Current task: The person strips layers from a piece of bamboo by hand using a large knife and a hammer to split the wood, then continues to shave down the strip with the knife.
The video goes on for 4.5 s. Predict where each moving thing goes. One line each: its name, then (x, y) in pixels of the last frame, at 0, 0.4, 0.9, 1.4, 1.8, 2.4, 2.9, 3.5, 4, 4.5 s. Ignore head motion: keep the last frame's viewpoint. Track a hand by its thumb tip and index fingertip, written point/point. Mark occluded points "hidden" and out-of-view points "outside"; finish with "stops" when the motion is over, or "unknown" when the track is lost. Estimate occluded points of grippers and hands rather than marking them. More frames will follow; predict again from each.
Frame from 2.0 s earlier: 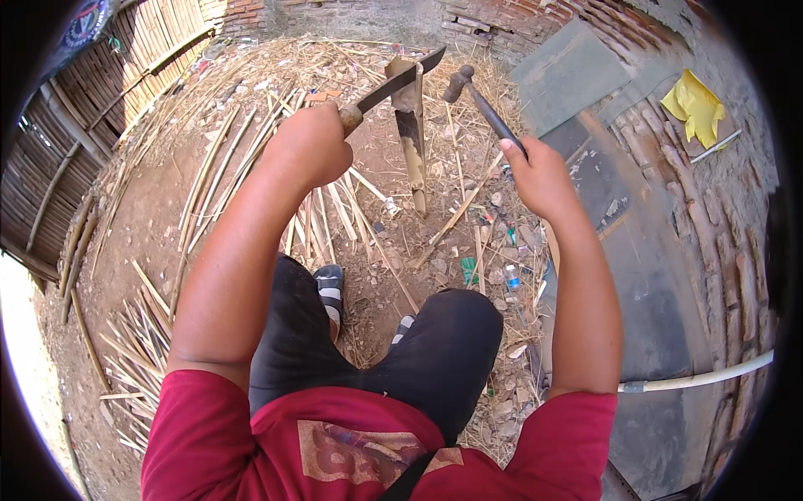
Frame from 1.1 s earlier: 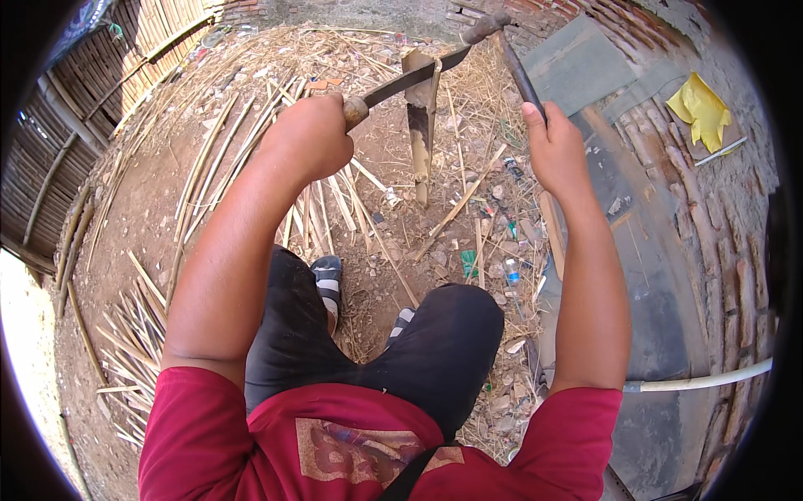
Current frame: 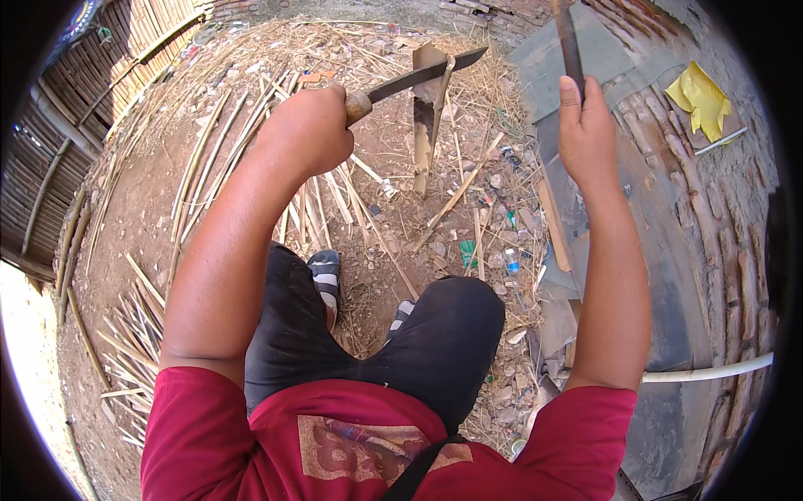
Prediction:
large knife with wooden handle: (408, 81) (407, 84) (405, 89) (395, 89) (395, 88) (399, 88) (392, 87) (406, 67) (413, 57) (418, 66)
hammer with dark handle: (568, 43) (552, 54) (517, 72) (546, 41) (546, 38) (536, 64) (502, 71) (544, 126) (518, 113) (541, 78)
wide bamboo piece: (424, 119) (422, 119) (422, 119) (413, 116) (413, 117) (416, 116) (411, 114) (422, 111) (424, 102) (427, 107)
left hand: (334, 131)/(331, 117) (336, 135)/(332, 120) (336, 138)/(333, 124) (329, 140)/(324, 126) (329, 139)/(325, 125) (336, 139)/(333, 126) (329, 140)/(326, 125) (322, 74)/(316, 57) (331, 78)/(328, 72) (332, 81)/(335, 77)
right hand: (559, 79)/(564, 100) (554, 86)/(558, 108) (531, 100)/(542, 119) (553, 76)/(559, 102) (553, 74)/(561, 97) (539, 90)/(540, 114) (514, 97)/(527, 122) (548, 161)/(537, 175) (548, 140)/(545, 153) (558, 109)/(561, 130)

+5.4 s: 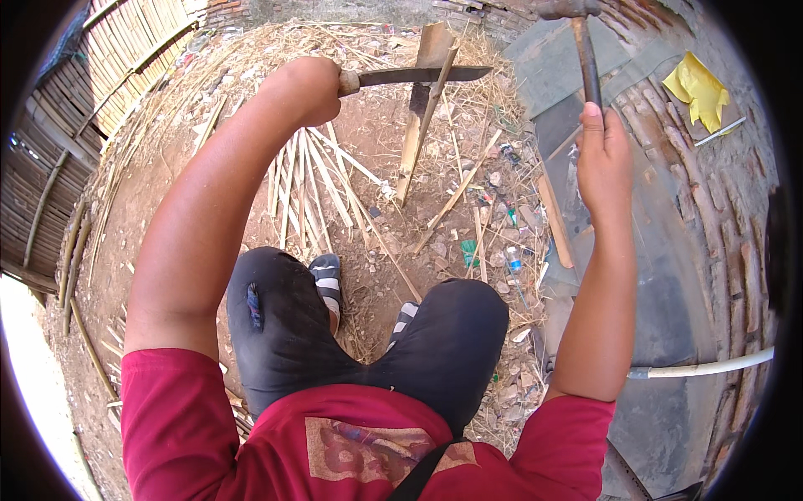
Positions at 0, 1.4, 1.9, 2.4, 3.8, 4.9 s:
large knife with wooden handle: (404, 75) (404, 99) (408, 105) (407, 117) (388, 112) (392, 122)
hammer with dark handle: (587, 60) (498, 113) (505, 120) (533, 121) (470, 135) (488, 125)
left hand: (321, 101)/(325, 96) (329, 124)/(332, 119) (337, 130)/(338, 124) (359, 145)/(337, 137) (340, 146)/(328, 139) (344, 153)/(333, 144)
right hand: (574, 110)/(573, 133) (516, 135)/(519, 149) (503, 151)/(504, 161) (541, 161)/(533, 149) (491, 161)/(485, 159) (499, 156)/(485, 155)

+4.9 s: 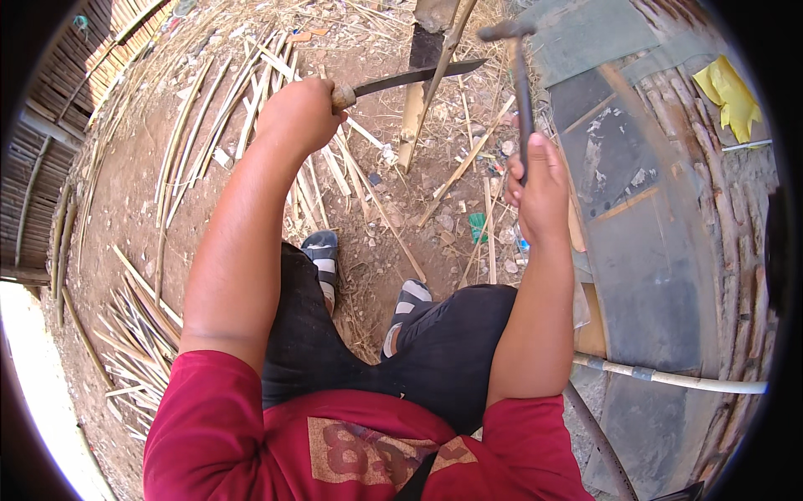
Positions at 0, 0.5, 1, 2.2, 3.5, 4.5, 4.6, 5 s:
large knife with wooden handle: (399, 79) (389, 88) (386, 85) (395, 99) (402, 108) stops
hammer with dark handle: (523, 93) (501, 97) (538, 92) (520, 90) (512, 85) (473, 128) (509, 101) (455, 159)
narrow bamboo strip: (440, 69) (426, 63) (422, 63) (434, 78) (441, 78) (439, 69) (437, 71) (442, 67)
left hand: (338, 116)/(325, 106) (331, 121)/(318, 110) (331, 124)/(318, 116) (331, 126)/(333, 120) (341, 138)/(341, 132) (353, 126)/(343, 126) (354, 126)/(342, 127) (361, 127)/(347, 128)
right hand: (536, 133)/(515, 128) (522, 133)/(507, 134) (547, 132)/(530, 123) (529, 131)/(514, 125) (508, 135)/(497, 127) (492, 148)/(492, 166) (516, 132)/(513, 145) (475, 163)/(481, 178)

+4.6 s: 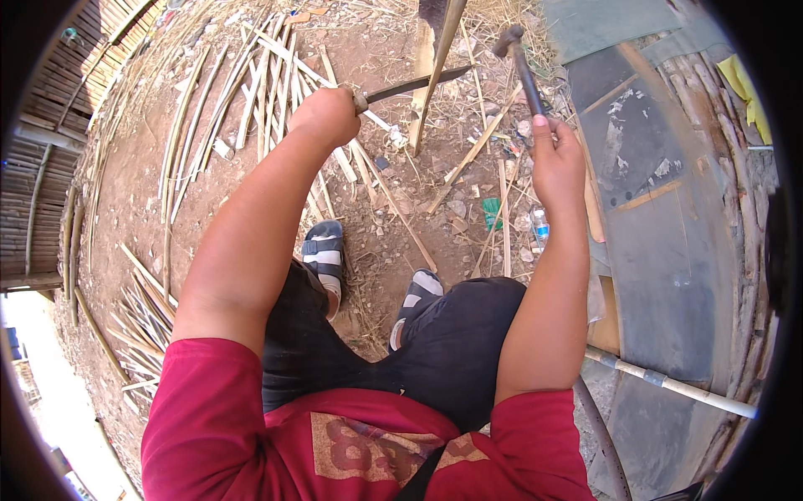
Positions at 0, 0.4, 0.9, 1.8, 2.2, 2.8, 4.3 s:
large knife with wooden handle: (404, 86) (409, 87) (405, 93) (399, 100) (403, 105) (401, 98) (390, 100)
hammer with dark handle: (527, 81) (467, 145) (489, 100) (479, 95) (473, 100) (534, 62) (467, 109)
wide bamboo piece: (427, 43) (431, 40) (426, 43) (420, 41) (429, 43) (426, 43) (402, 43)
narrow bamboo strip: (444, 48) (449, 42) (444, 45) (438, 41) (450, 45) (444, 42) (420, 45)
left hand: (353, 111)/(341, 112) (360, 112)/(346, 113) (354, 117)/(346, 115) (359, 119)/(343, 123) (350, 130)/(352, 127) (352, 124)/(348, 121) (348, 124)/(339, 124)
right hand: (535, 118)/(531, 131) (489, 150)/(496, 165) (503, 126)/(502, 141) (495, 126)/(494, 145) (486, 127)/(483, 145) (519, 111)/(505, 125) (482, 130)/(483, 149)

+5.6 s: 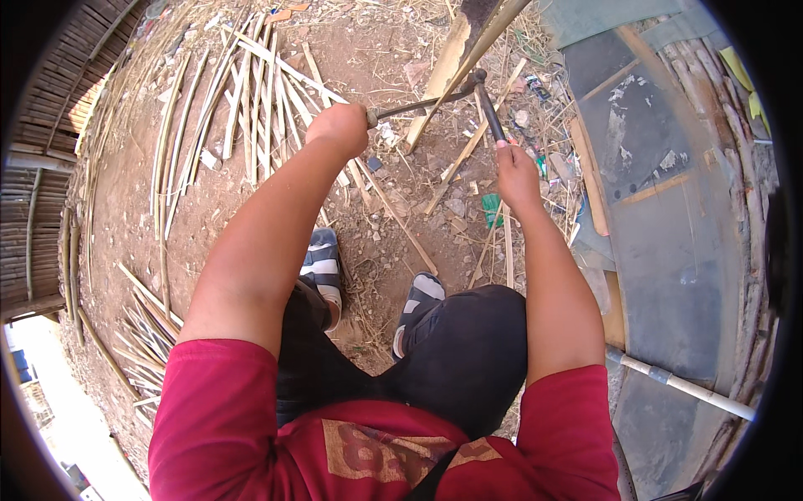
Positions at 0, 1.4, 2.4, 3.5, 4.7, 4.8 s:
large knife with wooden handle: (412, 106) (405, 104) (399, 117) (398, 116) (394, 128) (397, 128)
hammer with dark handle: (488, 109) (539, 69) (467, 116) (496, 72) (483, 90) (485, 95)
wide bamboo piece: (453, 53) (438, 55) (438, 53) (428, 56) (420, 79) (424, 79)
narrow bamboo strip: (481, 48) (455, 54) (464, 53) (447, 56) (436, 83) (440, 81)
left hand: (358, 126)/(354, 123) (351, 132)/(349, 128) (351, 143)/(351, 137) (348, 146)/(348, 143) (348, 155)/(349, 148) (350, 155)/(352, 149)
right hand: (503, 139)/(501, 159) (524, 118)/(513, 132) (486, 136)/(488, 155) (487, 120)/(481, 138) (485, 124)/(481, 145) (474, 137)/(472, 156)

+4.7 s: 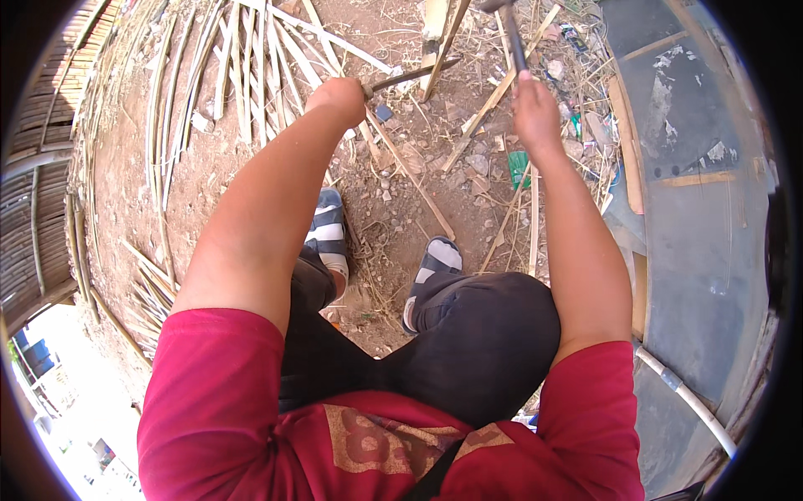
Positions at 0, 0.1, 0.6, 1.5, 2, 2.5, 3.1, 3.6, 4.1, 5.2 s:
large knife with wooden handle: (404, 76) (408, 76) (399, 85) (395, 93) (389, 98) (387, 99) (396, 106) (393, 103) (379, 93) (419, 123)
hammer with dark handle: (513, 35) (515, 41) (464, 86) (456, 88) (458, 86) (464, 100) (485, 64) (477, 69) (540, 93) (535, 234)
wide bamboo piece: (434, 20) (439, 20) (420, 13) (395, 6) outside outside (245, 20) (280, 105) stops
narrow bamboo strip: (454, 25) (459, 23) (438, 19) (415, 14) (383, 10) (332, 5) (226, 45) (250, 211) (227, 96) (313, 139)
left hand: (350, 109)/(352, 101) (353, 109)/(355, 101) (352, 109)/(347, 109) (348, 120)/(350, 115) (344, 121)/(347, 118) (344, 126)/(344, 124) (354, 125)/(353, 123) (366, 141)/(347, 141) (370, 112)/(356, 148) (390, 141)/(405, 163)
right hand: (516, 76)/(509, 99) (501, 90)/(499, 112) (488, 107)/(488, 130) (477, 101)/(481, 122) (475, 103)/(479, 125) (480, 111)/(487, 134) (489, 91)/(480, 111) (490, 92)/(483, 114) (551, 126)/(536, 146) (542, 251)/(548, 251)

